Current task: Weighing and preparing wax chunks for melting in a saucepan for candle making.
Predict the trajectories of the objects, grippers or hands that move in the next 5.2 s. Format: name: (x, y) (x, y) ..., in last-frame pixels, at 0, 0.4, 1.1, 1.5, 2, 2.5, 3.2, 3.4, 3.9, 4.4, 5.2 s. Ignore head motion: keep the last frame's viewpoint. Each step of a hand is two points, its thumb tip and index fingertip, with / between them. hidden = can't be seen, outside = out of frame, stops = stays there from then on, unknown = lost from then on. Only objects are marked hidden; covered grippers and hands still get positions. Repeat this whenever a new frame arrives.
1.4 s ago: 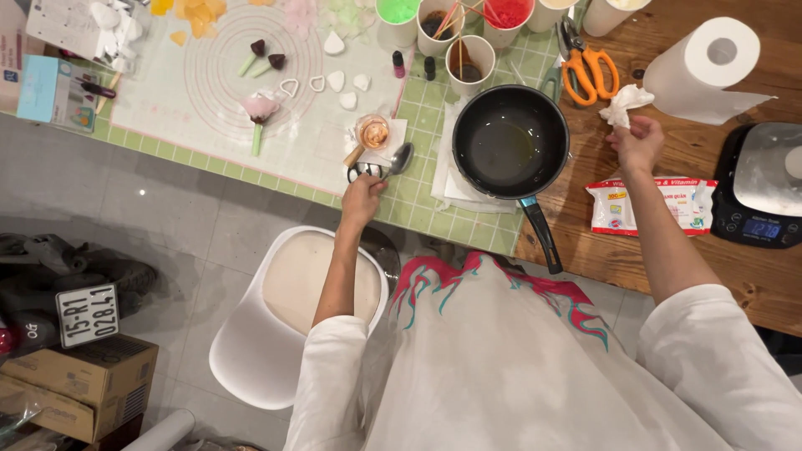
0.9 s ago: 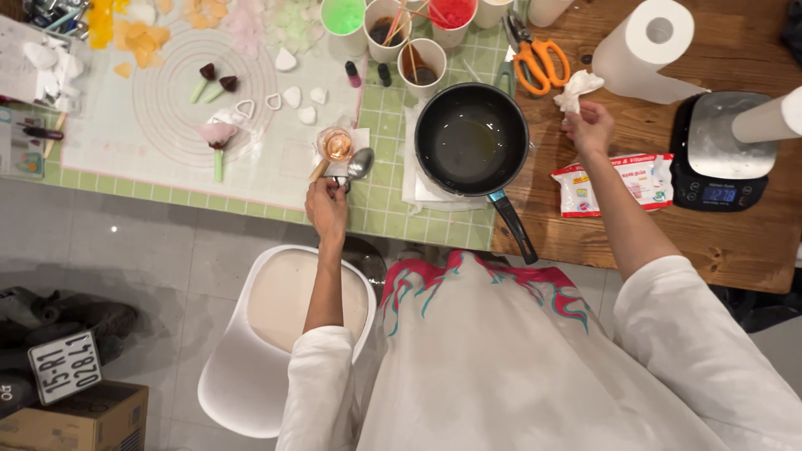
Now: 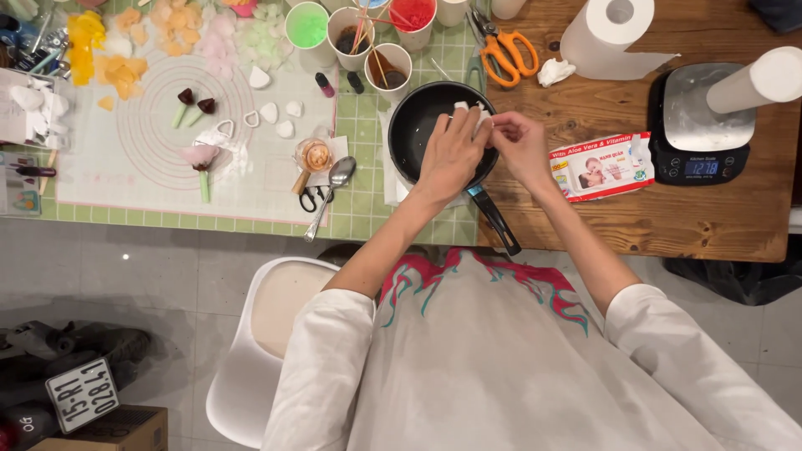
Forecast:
black saucepan: (432, 128) (432, 128) (445, 137) (444, 140) (440, 144) (437, 141) (427, 140) (425, 141) (425, 133) (425, 130) (419, 137)
crumpled white tissue: (476, 113) (397, 115) (384, 140) (387, 144) (390, 167) (392, 175) (424, 203) (393, 189) (444, 182) (447, 182) (447, 140)
left hand: (471, 148)/(486, 116) (397, 119)/(391, 98) (381, 131)/(375, 124) (392, 139)/(377, 133) (390, 155)/(382, 167) (389, 163)/(385, 177) (418, 192)/(420, 199) (390, 189)/(396, 188) (426, 199)/(444, 183) (443, 195)/(450, 182) (438, 134)/(442, 130)
right hand: (491, 130)/(487, 123) (502, 138)/(500, 140) (460, 209)/(459, 224) (451, 213)/(450, 229) (445, 218)/(444, 234) (438, 215)/(439, 231) (436, 212)/(437, 229) (439, 211)/(440, 228) (446, 204)/(449, 219) (450, 200)/(453, 216) (450, 201)/(457, 219)

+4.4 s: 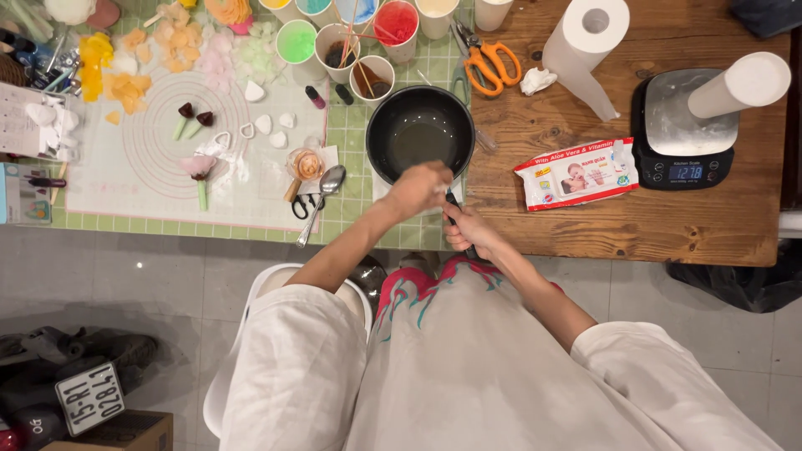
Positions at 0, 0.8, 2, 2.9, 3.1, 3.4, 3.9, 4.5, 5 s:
crumpled white tissue: (441, 187) (443, 146) (429, 155) (409, 138) (401, 151) (426, 171) (453, 154) (448, 155) (446, 147)
left hand: (438, 200)/(444, 186) (435, 140)/(438, 136) (423, 152)/(423, 149) (404, 129)/(401, 130) (395, 136)/(398, 138) (415, 161)/(413, 153) (447, 149)/(446, 148) (447, 156)/(450, 149) (439, 144)/(444, 144)

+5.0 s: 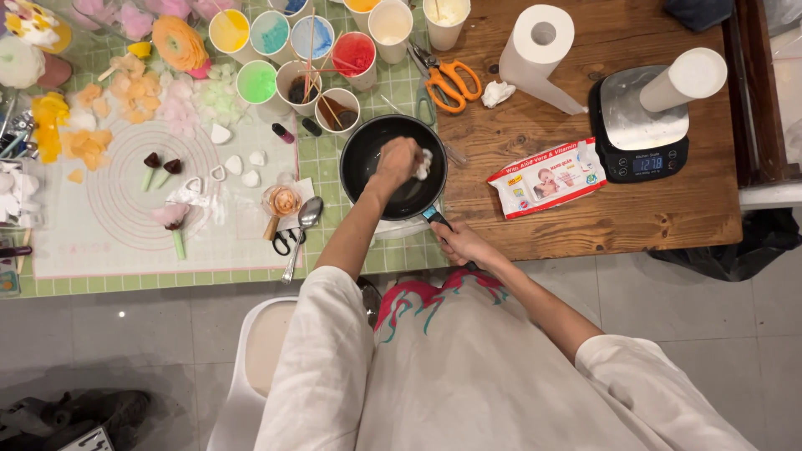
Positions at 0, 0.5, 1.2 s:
black saucepan: (393, 168) (396, 167) (384, 186)
crumpled white tissue: (422, 164) (411, 198) (368, 166)
left hand: (414, 162)/(420, 161) (403, 196)/(408, 197) (365, 178)/(367, 167)
right hand: (433, 224)/(443, 240) (435, 224)/(445, 241) (477, 120)/(468, 99)

